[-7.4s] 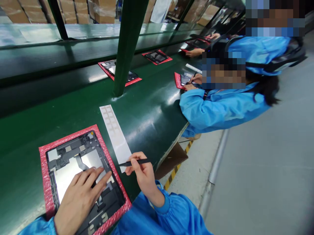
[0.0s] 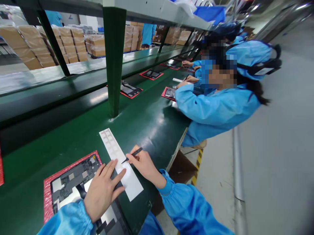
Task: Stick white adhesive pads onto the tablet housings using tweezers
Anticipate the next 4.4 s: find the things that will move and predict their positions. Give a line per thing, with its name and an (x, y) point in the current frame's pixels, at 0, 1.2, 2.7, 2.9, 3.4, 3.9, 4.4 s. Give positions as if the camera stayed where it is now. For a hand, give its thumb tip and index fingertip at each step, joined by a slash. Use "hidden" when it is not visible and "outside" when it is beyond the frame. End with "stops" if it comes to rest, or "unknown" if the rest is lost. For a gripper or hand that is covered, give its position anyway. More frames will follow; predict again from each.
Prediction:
black tweezers: (132, 155) (136, 174) (130, 189) (130, 189) (130, 190) (132, 184) (116, 195)
tablet housing on red bubble wrap: (83, 202) (83, 202) (83, 202) (83, 202) (83, 202) (83, 202) (82, 217)
white adhesive pad: (121, 164) (121, 191) (112, 208) (112, 208) (112, 205) (115, 208) (110, 213)
left hand: (122, 185)/(127, 168) (108, 183)/(113, 169) (102, 216)/(107, 203) (103, 216)/(107, 202) (100, 220)/(115, 207) (101, 218)/(114, 202) (107, 217)/(107, 199)
right hand: (127, 154)/(131, 156) (132, 169)/(137, 172) (120, 188)/(125, 193) (121, 188)/(126, 194) (121, 189)/(126, 195) (128, 178)/(127, 182) (116, 208)/(102, 192)

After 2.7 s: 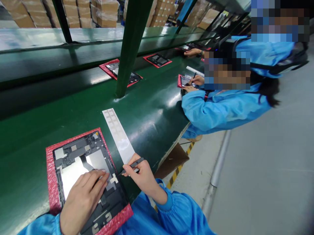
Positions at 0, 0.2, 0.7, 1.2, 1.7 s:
black tweezers: (132, 166) (132, 166) (132, 166) (135, 161) (118, 169)
left hand: (104, 184)/(109, 174) (104, 184)/(109, 174) (102, 187)/(116, 179) (102, 185)/(115, 175) (108, 185)/(109, 171)
right hand: (123, 164)/(127, 169) (123, 164)/(127, 169) (123, 164)/(127, 170) (132, 156)/(129, 159) (117, 179)/(106, 165)

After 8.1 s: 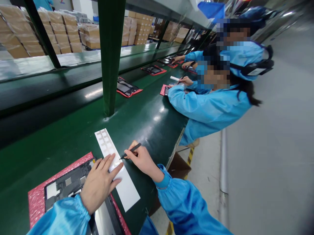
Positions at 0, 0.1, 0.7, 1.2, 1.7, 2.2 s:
black tweezers: (130, 151) (130, 150) (140, 175) (134, 204) stops
white adhesive pad: (118, 161) (118, 161) (119, 186) (113, 219) stops
left hand: (118, 177)/(123, 164) (118, 177)/(123, 163) (104, 182)/(108, 167) (100, 229)/(105, 214) (99, 230)/(105, 215) (97, 231)/(106, 214)
right hand: (125, 149)/(129, 151) (125, 149)/(129, 151) (134, 169)/(139, 173) (124, 200)/(129, 207) (125, 202)/(128, 210) (124, 201)/(128, 211)

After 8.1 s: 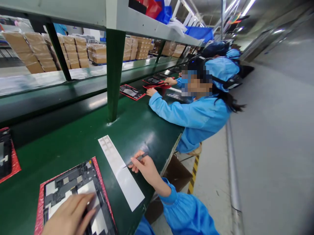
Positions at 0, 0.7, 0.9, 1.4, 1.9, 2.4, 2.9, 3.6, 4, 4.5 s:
black tweezers: (136, 161) (128, 156) (127, 155) (133, 155) (124, 195) (122, 196) (123, 196) (123, 196) (125, 191) (121, 203)
tablet housing on red bubble wrap: (76, 206) (76, 223) stops
white adhesive pad: hidden (117, 165) (117, 165) (120, 168) (106, 217) (105, 216) (105, 216) (104, 215) (106, 214) (104, 217)
left hand: (92, 209)/(97, 197) (118, 183)/(124, 169) (120, 183)/(124, 170) (119, 182)/(123, 170) (92, 228)/(97, 219) (91, 225)/(99, 211) (91, 225)/(99, 211) (89, 231)/(105, 218) (94, 228)/(107, 213) (97, 230)/(102, 211)
right hand: (131, 156)/(134, 160) (122, 155)/(126, 157) (122, 155)/(127, 157) (130, 151)/(133, 155) (115, 194)/(122, 197) (113, 194)/(119, 198) (113, 194)/(119, 198) (113, 195)/(119, 200) (120, 185)/(123, 189) (114, 203)/(105, 194)

